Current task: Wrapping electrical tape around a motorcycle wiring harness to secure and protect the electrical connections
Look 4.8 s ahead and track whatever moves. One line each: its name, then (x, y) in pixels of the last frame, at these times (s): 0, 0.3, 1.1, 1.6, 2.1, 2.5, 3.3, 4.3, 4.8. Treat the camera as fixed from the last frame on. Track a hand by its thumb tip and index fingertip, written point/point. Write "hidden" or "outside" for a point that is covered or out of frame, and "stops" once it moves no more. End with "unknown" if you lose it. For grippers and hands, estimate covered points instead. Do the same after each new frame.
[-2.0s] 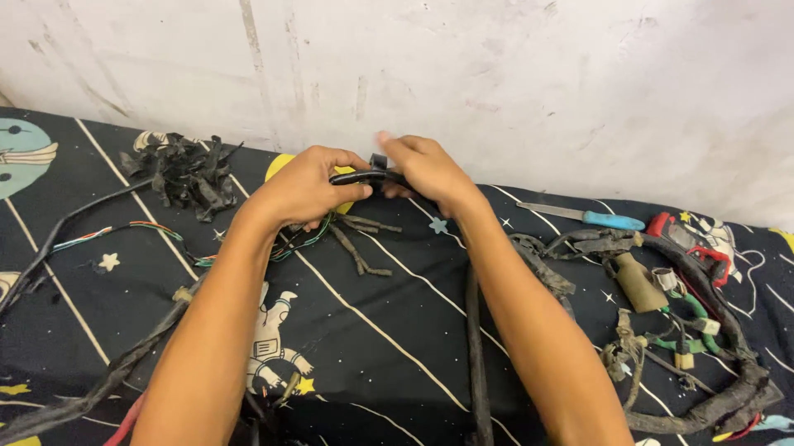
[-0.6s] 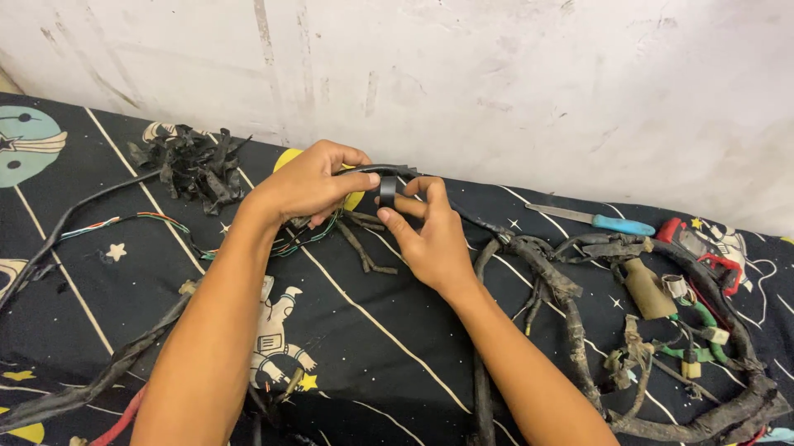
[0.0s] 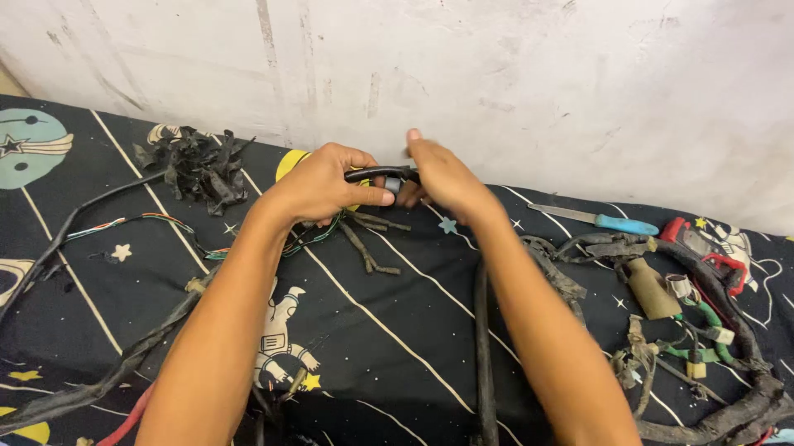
roll of black electrical tape: (392, 186) (391, 186) (406, 167) (402, 198) (394, 187) (396, 170) (411, 185) (397, 198) (405, 172)
black motorcycle wiring harness: (402, 172) (399, 174) (394, 174) (411, 175) (403, 174) (401, 176) (397, 174) (415, 184) (405, 185)
left hand: (386, 204)/(379, 194) (387, 204)/(380, 192) (375, 171)/(386, 176) (378, 173)/(381, 178) (387, 202)/(379, 193) (383, 192)/(378, 181) (377, 169)/(375, 190) (391, 208)/(375, 201) (391, 198)/(393, 179)
right hand: (410, 127)/(403, 159) (375, 157)/(377, 166) (417, 166)/(433, 148) (404, 217)/(424, 201) (421, 143)/(426, 149) (399, 147)/(406, 152) (415, 172)/(434, 161) (398, 216)/(421, 209) (404, 145)/(413, 148)

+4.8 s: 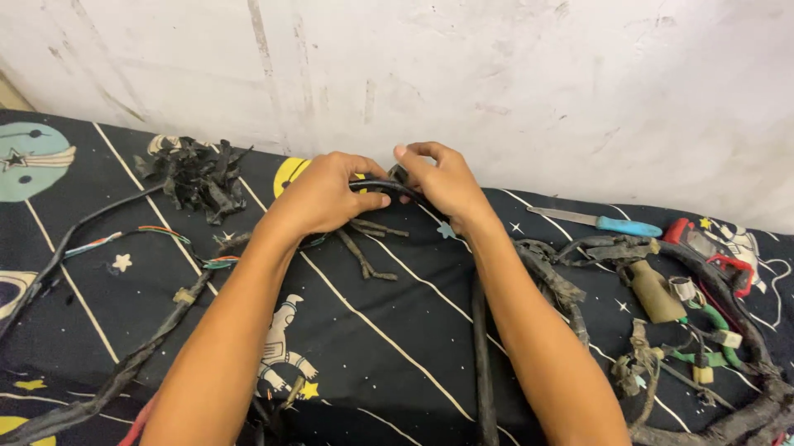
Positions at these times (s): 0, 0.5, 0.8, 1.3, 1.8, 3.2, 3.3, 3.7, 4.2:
roll of black electrical tape: (399, 175) (405, 153) (405, 189) (391, 208) (370, 196) (399, 207) (392, 214) (391, 195) (394, 187)
left hand: (385, 201)/(387, 181) (371, 191)/(373, 194) (374, 193)/(380, 198) (375, 192)/(378, 200) (384, 207)/(384, 199) (381, 183)/(382, 194) (395, 188)/(386, 194) (393, 214)/(368, 206) (397, 218)/(378, 206)
right hand: (397, 147)/(409, 150) (406, 155)/(437, 130) (413, 191)/(437, 168) (388, 224)/(408, 208) (420, 181)/(431, 181) (390, 233)/(414, 211) (385, 239)/(404, 217) (422, 215)/(418, 203) (373, 167)/(378, 193)

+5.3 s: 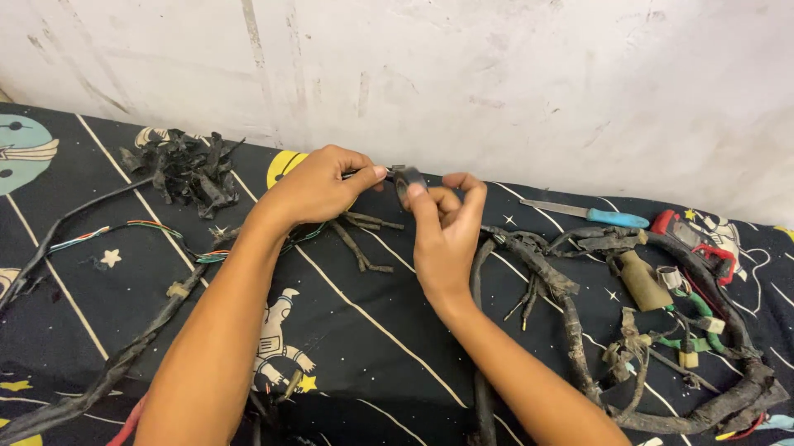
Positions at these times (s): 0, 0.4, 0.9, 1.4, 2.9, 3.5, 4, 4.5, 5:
roll of black electrical tape: (411, 188) (390, 202) (374, 187) (405, 158) (395, 195) (399, 172) (401, 166) (421, 175) (397, 207)
black motorcycle wiring harness: (392, 175) (404, 183) (400, 181) (401, 181) (408, 182) (403, 187) (408, 189) (394, 183) (408, 186)
left hand: (379, 172)/(384, 191) (374, 173)/(376, 191) (385, 203)/(383, 188) (389, 171)/(385, 184) (397, 202)/(385, 185) (394, 205)/(377, 194) (396, 202)/(375, 190) (382, 190)/(389, 188) (392, 209)/(382, 200)
right hand: (413, 188)/(441, 178) (387, 214)/(398, 212) (436, 162)/(440, 160) (397, 153)/(430, 132) (408, 223)/(425, 197) (400, 150)/(408, 153) (415, 155)/(428, 136) (428, 178)/(449, 163) (398, 230)/(418, 206)

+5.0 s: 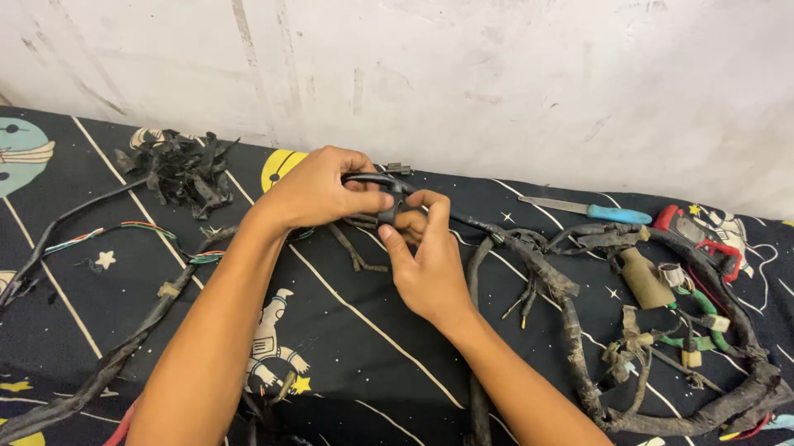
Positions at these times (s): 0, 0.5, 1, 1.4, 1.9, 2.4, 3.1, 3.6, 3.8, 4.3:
roll of black electrical tape: (388, 207) (361, 189) (396, 168) (413, 168) (389, 198) (399, 180) (411, 157) (409, 194) (406, 203) (390, 211)
black motorcycle wiring harness: (399, 185) (398, 186) (394, 185) (388, 173) (396, 180) (396, 184) (396, 181) (394, 178) (393, 182) (406, 196)
left hand: (383, 208)/(374, 200) (386, 209)/(374, 199) (391, 207)/(373, 199) (377, 174)/(376, 188) (390, 187)/(377, 190) (389, 208)/(371, 196) (389, 182)/(369, 192) (379, 176)/(377, 180) (381, 181)/(381, 173) (385, 179)/(383, 189)
right hand: (389, 229)/(410, 205) (429, 141)/(436, 144) (393, 154)/(429, 138) (417, 164)/(446, 151) (384, 221)/(410, 199) (422, 144)/(433, 145) (414, 153)/(445, 142) (409, 180)/(434, 171) (412, 194)/(432, 179) (389, 231)/(407, 214)

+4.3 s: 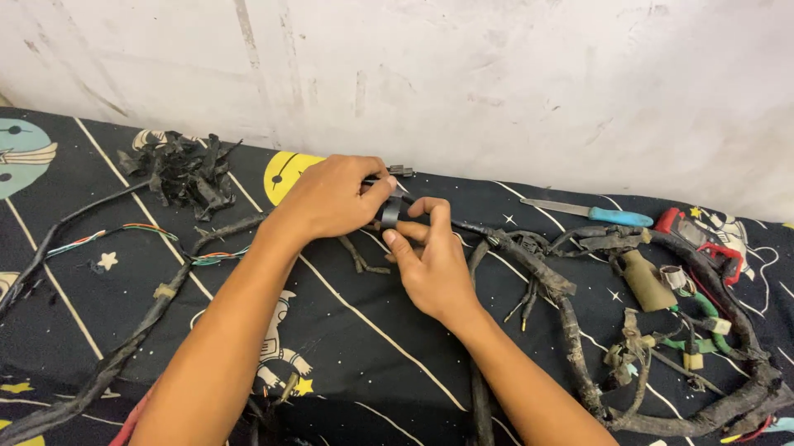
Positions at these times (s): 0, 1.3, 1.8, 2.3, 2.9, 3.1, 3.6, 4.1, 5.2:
roll of black electrical tape: (391, 213) (399, 179) (414, 182) (393, 207) (392, 198) (388, 194) (396, 178) (413, 196) (384, 199)
black motorcycle wiring harness: (407, 198) (400, 198) (388, 184) (407, 188) (403, 188) (405, 191) (399, 196) (388, 185) (404, 196)
left hand: (386, 182)/(384, 191) (381, 201)/(382, 180) (376, 188)/(380, 187) (377, 183)/(377, 177) (389, 207)/(384, 182) (387, 207)/(379, 185) (385, 201)/(373, 189) (385, 194)/(391, 189) (392, 220)/(375, 196)
right hand: (390, 234)/(408, 217) (407, 171)/(427, 156) (417, 198)/(444, 160) (390, 233)/(406, 206) (417, 210)/(410, 205) (423, 165)/(426, 155) (403, 163)/(416, 148) (415, 217)/(441, 178) (418, 158)/(426, 161)

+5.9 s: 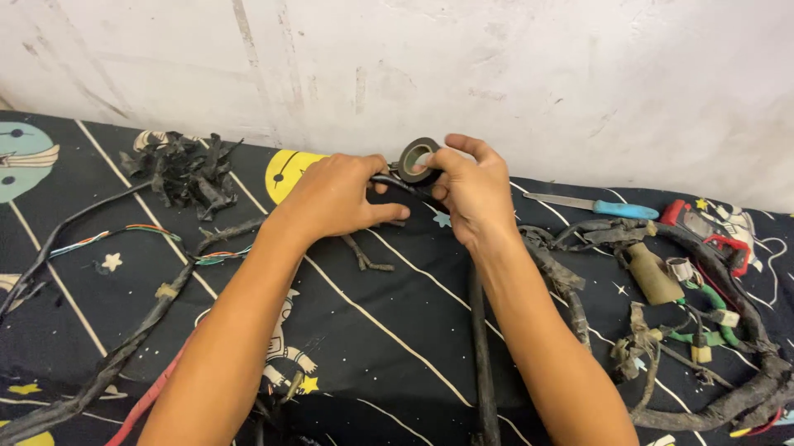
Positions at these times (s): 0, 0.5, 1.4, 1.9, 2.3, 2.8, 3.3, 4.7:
roll of black electrical tape: (421, 161) (423, 209) (406, 192) (407, 178) (432, 163) (409, 220) (400, 205) (432, 211)
left hand: (404, 215)/(380, 193) (387, 185)/(383, 189) (394, 218)/(383, 197) (397, 209)/(380, 199) (395, 186)/(390, 186) (395, 192)/(388, 187) (397, 217)/(387, 191) (403, 201)/(390, 194)
right hand: (429, 161)/(449, 144) (413, 218)/(437, 203) (417, 159)/(429, 162) (398, 159)/(422, 148) (421, 163)/(449, 140) (415, 227)/(431, 213) (448, 200)/(455, 192) (427, 236)/(463, 202)

